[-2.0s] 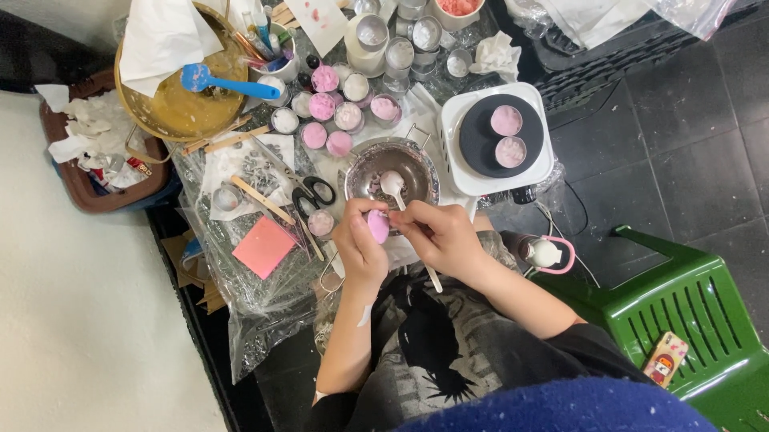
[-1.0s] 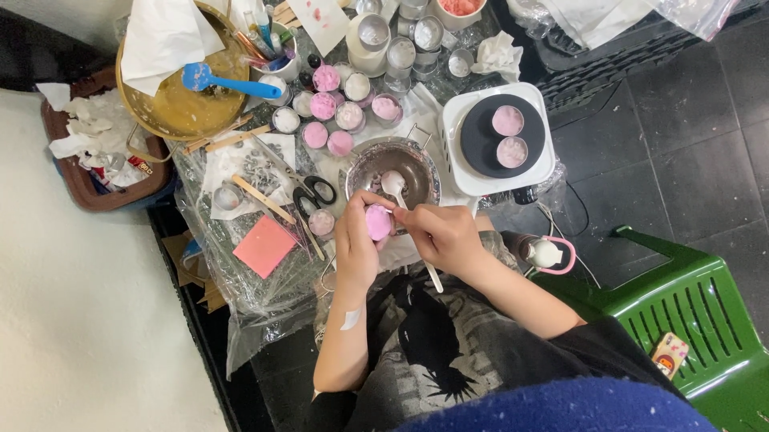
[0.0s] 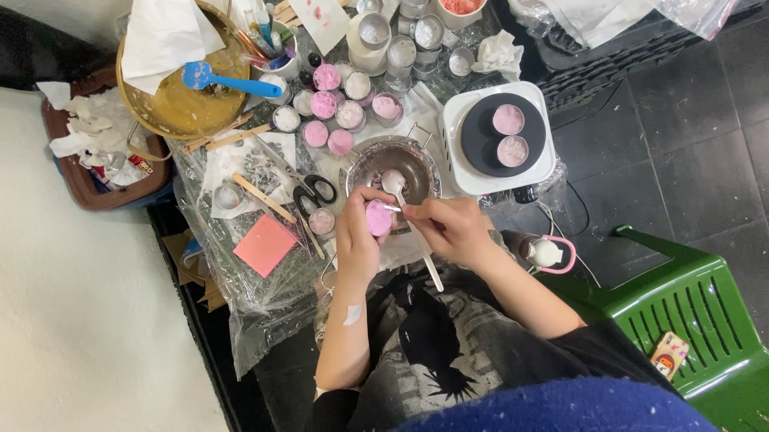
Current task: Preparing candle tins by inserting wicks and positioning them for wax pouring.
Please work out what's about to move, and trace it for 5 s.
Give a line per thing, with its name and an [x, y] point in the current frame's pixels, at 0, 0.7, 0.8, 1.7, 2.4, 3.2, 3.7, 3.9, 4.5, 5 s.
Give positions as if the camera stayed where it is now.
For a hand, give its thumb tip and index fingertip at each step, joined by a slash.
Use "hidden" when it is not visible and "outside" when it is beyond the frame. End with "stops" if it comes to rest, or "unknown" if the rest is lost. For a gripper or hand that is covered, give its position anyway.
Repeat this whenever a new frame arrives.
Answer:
small tin of pink wax: [377, 217] [381, 216] [378, 215] [365, 215] [375, 218] [369, 212] [376, 209] [378, 207] [358, 201] [364, 211]
thin metal tool: [394, 209] [406, 196] [411, 193] [377, 206] [382, 206] [381, 204] [399, 196] [390, 193] [400, 199] [378, 205]
left hand: [355, 197]/[387, 203] [365, 204]/[373, 183] [362, 206]/[372, 184] [338, 202]/[375, 197] [353, 202]/[385, 203] [350, 189]/[384, 196] [353, 194]/[385, 189] [356, 193]/[385, 183] [334, 187]/[358, 182] [337, 201]/[363, 196]
right hand: [409, 216]/[414, 218] [395, 202]/[394, 190] [401, 197]/[399, 185] [400, 216]/[389, 209] [401, 211]/[392, 207] [409, 211]/[393, 208] [406, 201]/[402, 188] [387, 212]/[395, 191] [412, 203]/[407, 184] [400, 218]/[389, 211]

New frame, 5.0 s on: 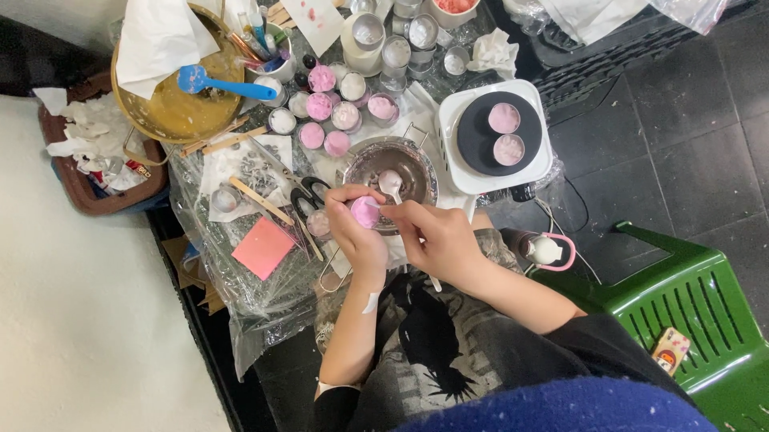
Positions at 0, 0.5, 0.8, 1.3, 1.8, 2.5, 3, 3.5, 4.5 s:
small tin of pink wax: [364, 212] [368, 216] [371, 217] [379, 221] [376, 217] [384, 217] [380, 213] stops
thin metal tool: [377, 206] [378, 209] [379, 207] [388, 210] [392, 204] [395, 205] [395, 204] [397, 200] [396, 185]
left hand: [336, 202]/[362, 197] [341, 207]/[365, 202] [345, 203]/[372, 201] [356, 207]/[378, 205] [350, 193]/[380, 202] [369, 196]/[387, 202] [355, 187]/[388, 200] [353, 183]/[384, 196] [365, 198]/[370, 174]
right hand: [400, 219]/[389, 211] [394, 215]/[387, 211] [398, 214]/[388, 210] [398, 214]/[414, 238] [399, 210]/[415, 216] [406, 211]/[408, 212] [412, 212]/[406, 209] [408, 207]/[410, 205] [398, 194]/[399, 187]

